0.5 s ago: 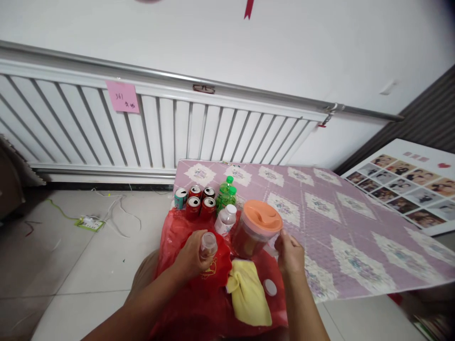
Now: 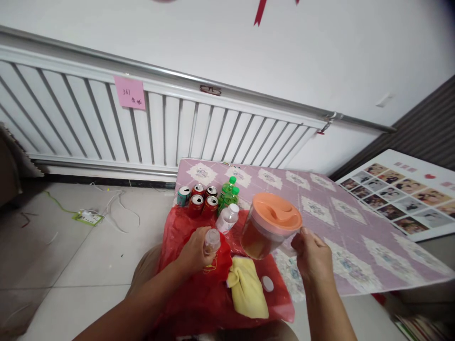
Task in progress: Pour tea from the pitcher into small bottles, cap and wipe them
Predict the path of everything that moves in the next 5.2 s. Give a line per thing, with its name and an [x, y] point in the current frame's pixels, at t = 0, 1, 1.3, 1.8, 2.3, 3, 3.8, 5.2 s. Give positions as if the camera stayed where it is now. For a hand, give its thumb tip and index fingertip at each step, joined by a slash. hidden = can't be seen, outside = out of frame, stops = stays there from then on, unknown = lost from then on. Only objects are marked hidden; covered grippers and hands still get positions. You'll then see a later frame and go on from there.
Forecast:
clear pitcher with orange lid: [269, 227] [258, 258] [253, 256] [250, 254] [248, 257] [250, 260] stops
right hand: [299, 224]/[301, 244] [286, 249]/[299, 272] [278, 244]/[294, 268] [269, 239]/[287, 260] [267, 240]/[284, 260] [268, 241]/[284, 262] [268, 241]/[289, 263] [268, 240]/[288, 262]

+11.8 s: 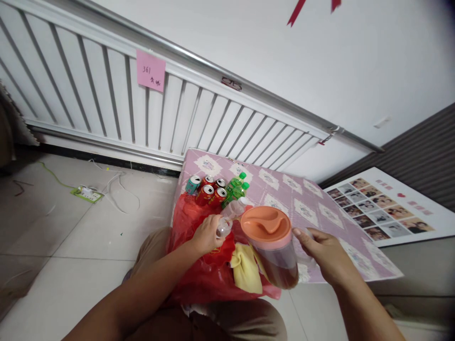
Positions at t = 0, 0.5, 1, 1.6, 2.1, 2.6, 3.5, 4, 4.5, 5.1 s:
clear pitcher with orange lid: [270, 245] [273, 246] [274, 248] [274, 247] [272, 248] [272, 248] [268, 247] [272, 241] [269, 224] [260, 226]
right hand: [286, 229]/[306, 247] [289, 226]/[310, 248] [290, 228]/[312, 249] [290, 228]/[307, 247] [285, 228]/[306, 248] [284, 228]/[299, 245] [280, 228]/[296, 245] [303, 229]/[311, 250] [296, 231]/[293, 244] [286, 245]/[276, 246]

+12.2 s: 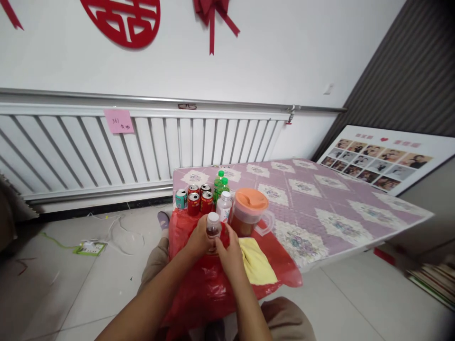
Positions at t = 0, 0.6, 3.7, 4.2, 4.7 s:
yellow cloth: [256, 262] [246, 254] [218, 238] [219, 239] [215, 247]
left hand: [215, 237]/[213, 218] [210, 238]/[206, 218] [208, 239]/[210, 219] [211, 243]/[213, 218] [212, 237]/[203, 215]
right hand: [219, 237]/[223, 223] [243, 260]/[246, 247] [218, 236]/[222, 225] [219, 237]/[224, 226] [219, 250]/[218, 235]

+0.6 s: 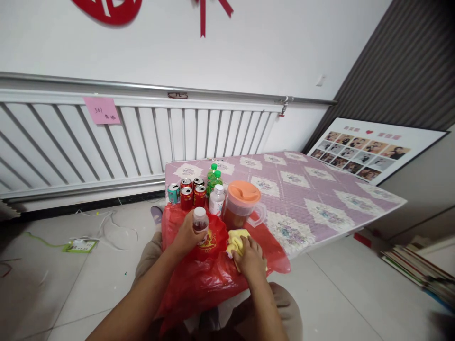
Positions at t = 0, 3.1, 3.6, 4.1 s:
yellow cloth: [239, 244] [211, 231] [212, 231] [208, 240]
right hand: [236, 250]/[239, 238] [211, 229]/[216, 218] [212, 229]/[217, 218] [212, 242]/[211, 227]

